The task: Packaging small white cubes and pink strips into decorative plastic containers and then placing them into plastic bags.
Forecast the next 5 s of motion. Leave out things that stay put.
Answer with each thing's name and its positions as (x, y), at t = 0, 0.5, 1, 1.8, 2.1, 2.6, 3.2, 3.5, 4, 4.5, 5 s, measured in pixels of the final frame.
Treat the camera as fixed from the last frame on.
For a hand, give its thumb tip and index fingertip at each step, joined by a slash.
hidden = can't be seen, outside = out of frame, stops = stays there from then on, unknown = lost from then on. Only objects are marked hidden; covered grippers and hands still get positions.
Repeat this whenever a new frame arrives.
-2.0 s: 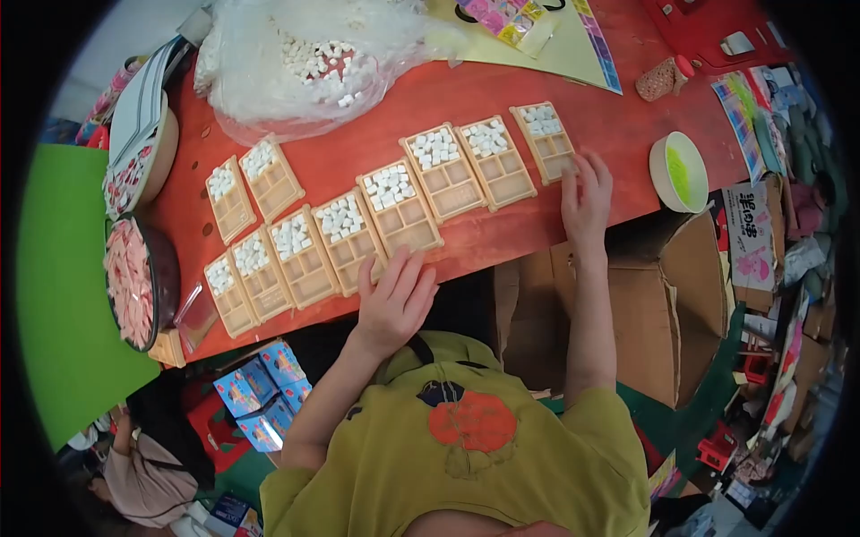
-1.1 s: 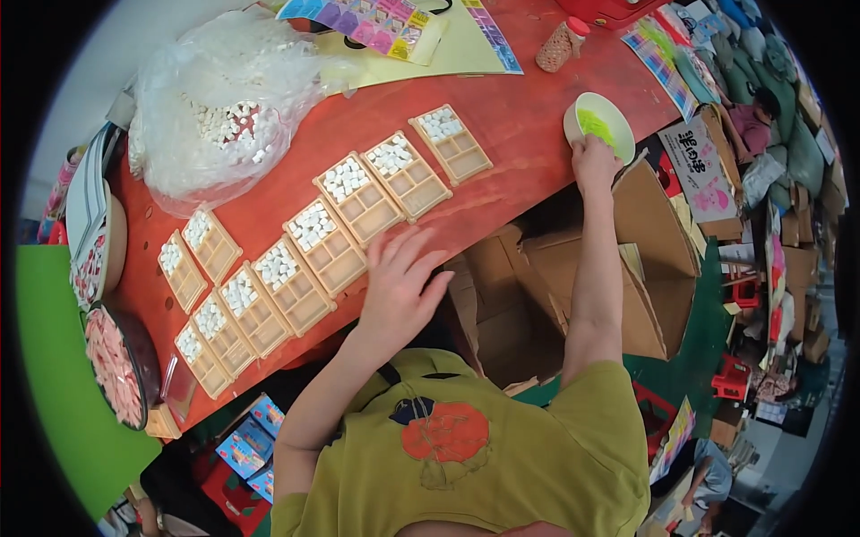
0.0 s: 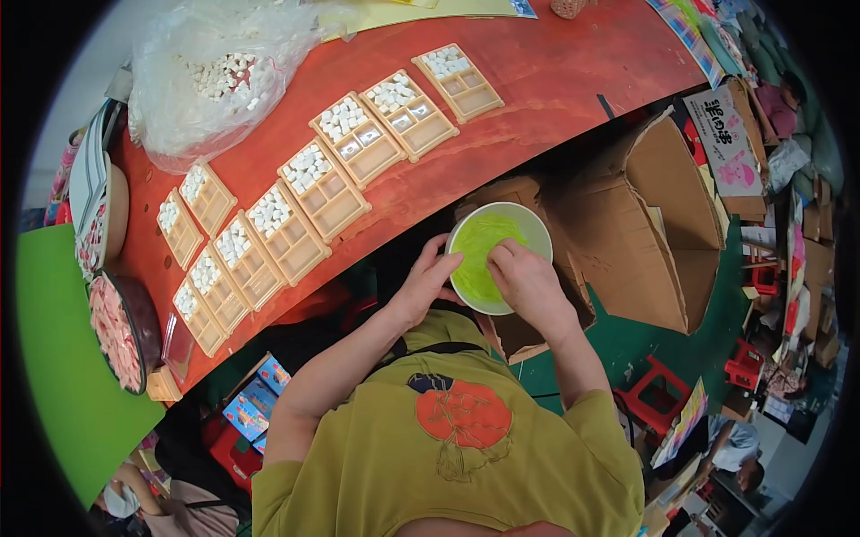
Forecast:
white bowl of green sticks: (499, 256) (497, 257) (486, 256) (481, 255) (471, 254) (472, 250) (454, 263) (447, 270) (451, 279) (430, 292) (431, 282)
left hand: (457, 253)/(455, 238) (460, 251)/(458, 240) (458, 251)/(456, 240) (455, 250)/(452, 238) (450, 248)/(447, 236) (445, 248)/(445, 233) (438, 252)/(437, 237) (427, 260)/(427, 241) (432, 267)/(432, 249) (423, 270)/(424, 250) (419, 267)/(420, 248)
right hand: (491, 269)/(495, 264) (501, 136)/(498, 130) (488, 250)/(488, 240) (466, 166)/(464, 155) (460, 146)/(461, 135) (473, 267)/(471, 258) (407, 168)/(401, 160) (420, 192)/(414, 185) (455, 281)/(456, 275) (354, 196)/(349, 190) (386, 133)/(377, 124)

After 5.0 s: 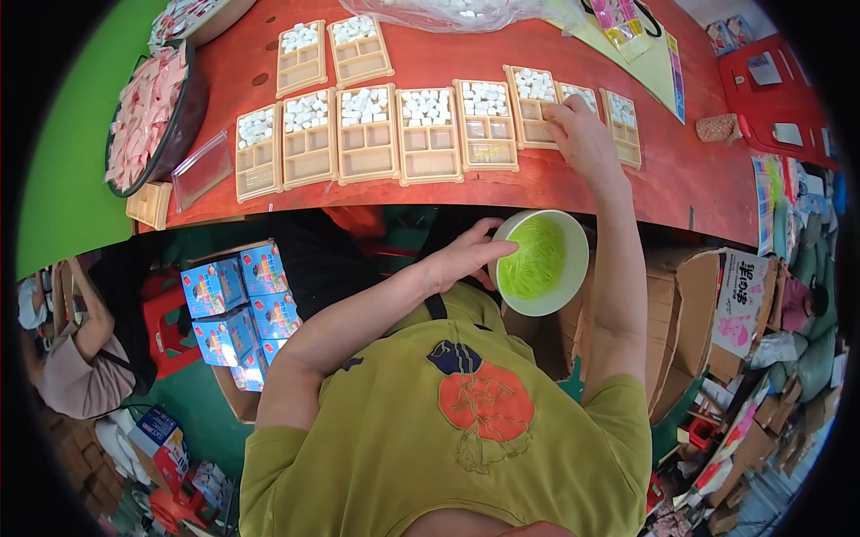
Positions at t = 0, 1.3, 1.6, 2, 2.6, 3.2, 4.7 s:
white bowl of green sticks: (539, 262) (518, 271) (484, 272) (455, 267) (370, 275) (330, 277) (303, 272)
left hand: (516, 244)/(509, 230) (486, 250)/(485, 237) (449, 257)/(448, 242) (405, 258)/(411, 241) (313, 292)/(324, 269) (285, 305)/(294, 282) (260, 303)/(277, 282)
right hand: (555, 124)/(552, 112) (528, 262)/(526, 255) (469, 172)/(471, 166) (458, 270)/(459, 256) (381, 185)/(378, 178) (352, 257)/(348, 247) (307, 272)/(293, 267)

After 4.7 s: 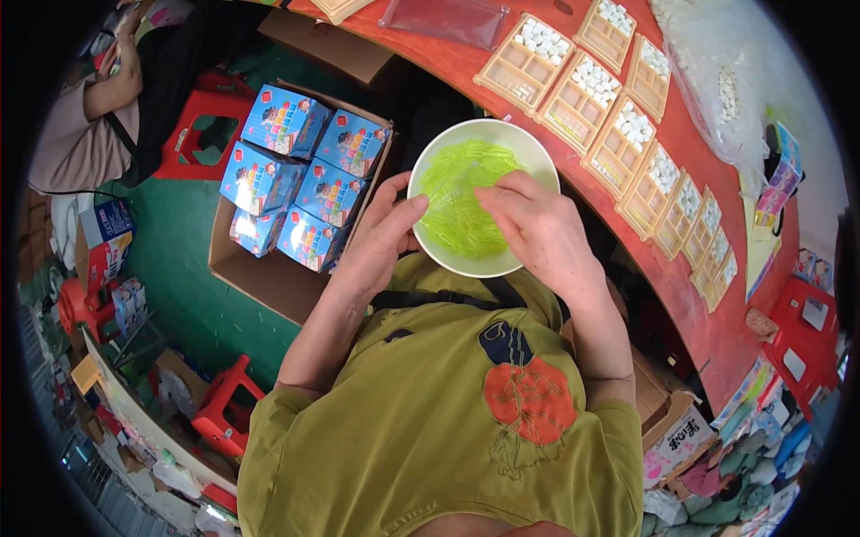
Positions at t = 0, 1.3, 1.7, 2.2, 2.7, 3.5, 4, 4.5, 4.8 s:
white bowl of green sticks: (481, 197) (535, 155) (541, 146) (543, 152) (582, 167) (582, 168) (577, 168) (644, 215) (692, 271)
left hand: (420, 193)/(423, 178) (471, 140)/(467, 121) (479, 123)/(478, 111) (485, 129)/(476, 117) (536, 140)/(521, 124) (539, 140)/(518, 124) (531, 141)/(513, 124) (630, 174)/(613, 157) (635, 31)/(625, 13)
right hand: (499, 206)/(489, 190) (549, 189)/(542, 167) (618, 42)/(616, 31) (582, 163)/(587, 144) (608, 196)/(595, 165) (600, 180)/(602, 173) (664, 102)/(664, 97) (693, 209)/(685, 199) (729, 289)/(726, 277)

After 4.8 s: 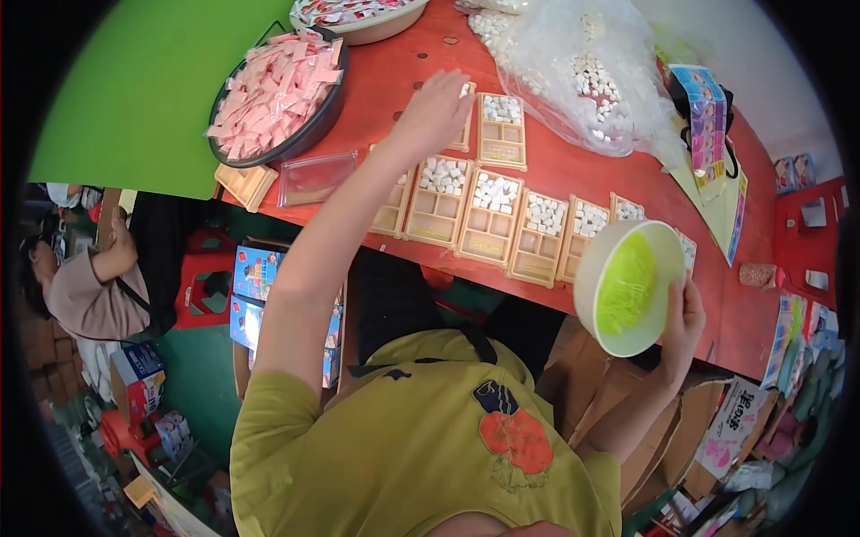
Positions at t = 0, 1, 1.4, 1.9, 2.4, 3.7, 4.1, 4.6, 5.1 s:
white bowl of green sticks: (629, 287) (727, 336) (732, 321) stops
bunch of pink packets: hidden hidden hidden hidden hidden (262, 87) (382, 99) (456, 126) (453, 116)
small pink packet: hidden hidden hidden hidden hidden (389, 69) (452, 135) hidden hidden
left hand: (471, 100)/(463, 84) (454, 137)/(459, 119) (418, 152)/(423, 137) (419, 160)/(424, 143) (321, 92)/(295, 76) (254, 71)/(255, 67) (377, 81)/(379, 69) (454, 105)/(451, 99) (450, 97)/(445, 91)
right hand: (676, 285)/(671, 273) (732, 358)/(732, 358) (730, 267)/(732, 260) (711, 256)/(714, 256) (747, 285)/(750, 290) (404, 68)/(410, 76) (463, 129)/(473, 125) (471, 130)/(471, 138) (520, 143)/(521, 144)

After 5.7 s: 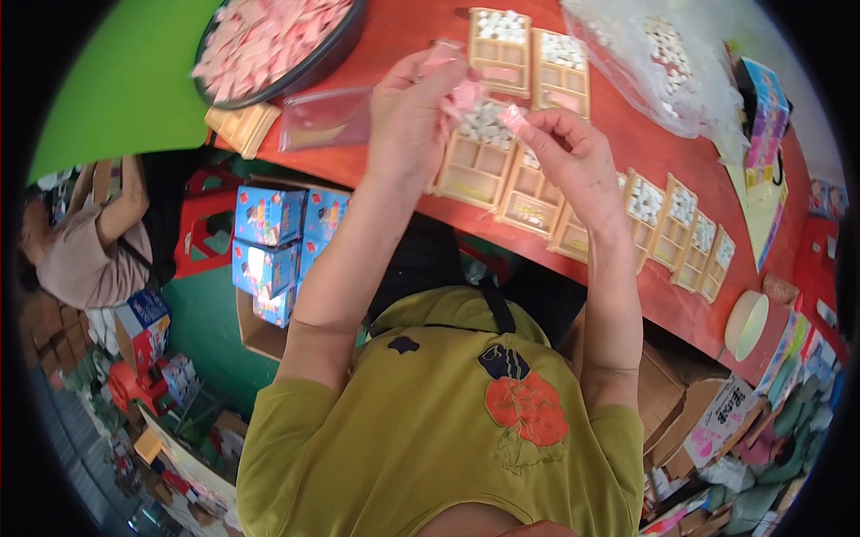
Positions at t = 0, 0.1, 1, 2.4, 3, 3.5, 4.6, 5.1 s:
bunch of pink packets: (457, 91) (387, 117) (442, 244) (461, 214) (518, 222) (460, 256) (594, 262) (608, 286)
small pink packet: (512, 118) (464, 146) (400, 171) stops
small pink packet: hidden hidden hidden (534, 189) (532, 203) (530, 214) stops
left hand: (456, 70)/(452, 57) (383, 93)/(383, 82) (450, 214)/(455, 206) (473, 195)/(467, 177) (536, 202)/(536, 186) (474, 219)/(485, 221) (616, 234)/(612, 228) (640, 265)/(636, 260)
right hand: (518, 124)/(516, 127) (474, 146)/(477, 146) (497, 183)/(502, 177) (551, 194)/(551, 192) (543, 216)/(543, 210) (599, 229)/(597, 223) (640, 260)/(647, 250) (682, 277)/(681, 273)

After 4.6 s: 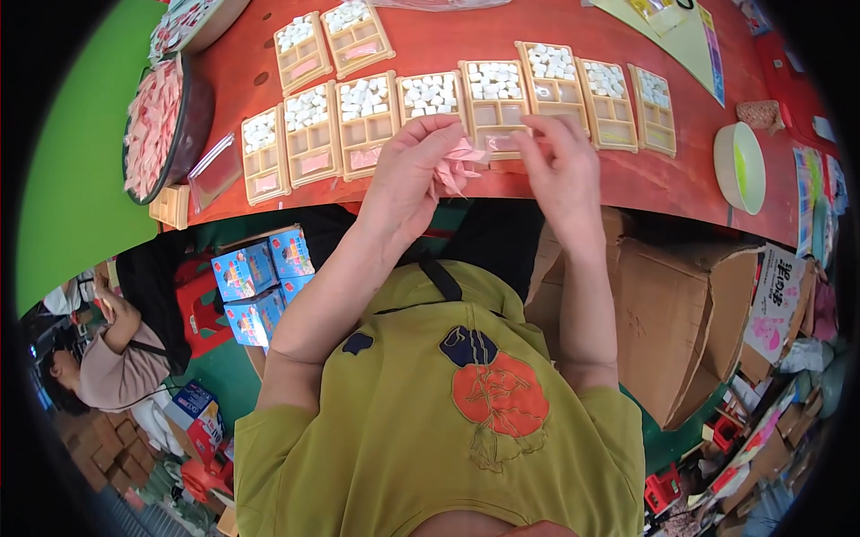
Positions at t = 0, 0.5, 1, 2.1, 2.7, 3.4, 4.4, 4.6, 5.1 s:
bunch of pink packets: (457, 166) (491, 182) (517, 164) (549, 139) (559, 149) (525, 122) hidden hidden hidden
small pink packet: hidden (582, 125) (573, 111) (563, 117) stops
small pink packet: hidden hidden hidden hidden (589, 152) (658, 135) stops
left hand: (457, 125)/(460, 123) (515, 141)/(514, 141) (533, 122)/(539, 130) (550, 100)/(561, 114) (583, 145)/(574, 133) (499, 71)/(528, 91) (159, 64)/(157, 62) (184, 35)/(180, 18) (183, 15)/(183, 17)
right hand: (524, 138)/(529, 125) (592, 131)/(590, 128) (588, 119)/(585, 118) (613, 132)/(614, 121) (602, 159)/(602, 159) (561, 132)/(563, 116) (425, 120)/(423, 116) (399, 124)/(398, 119) (402, 124)/(403, 119)

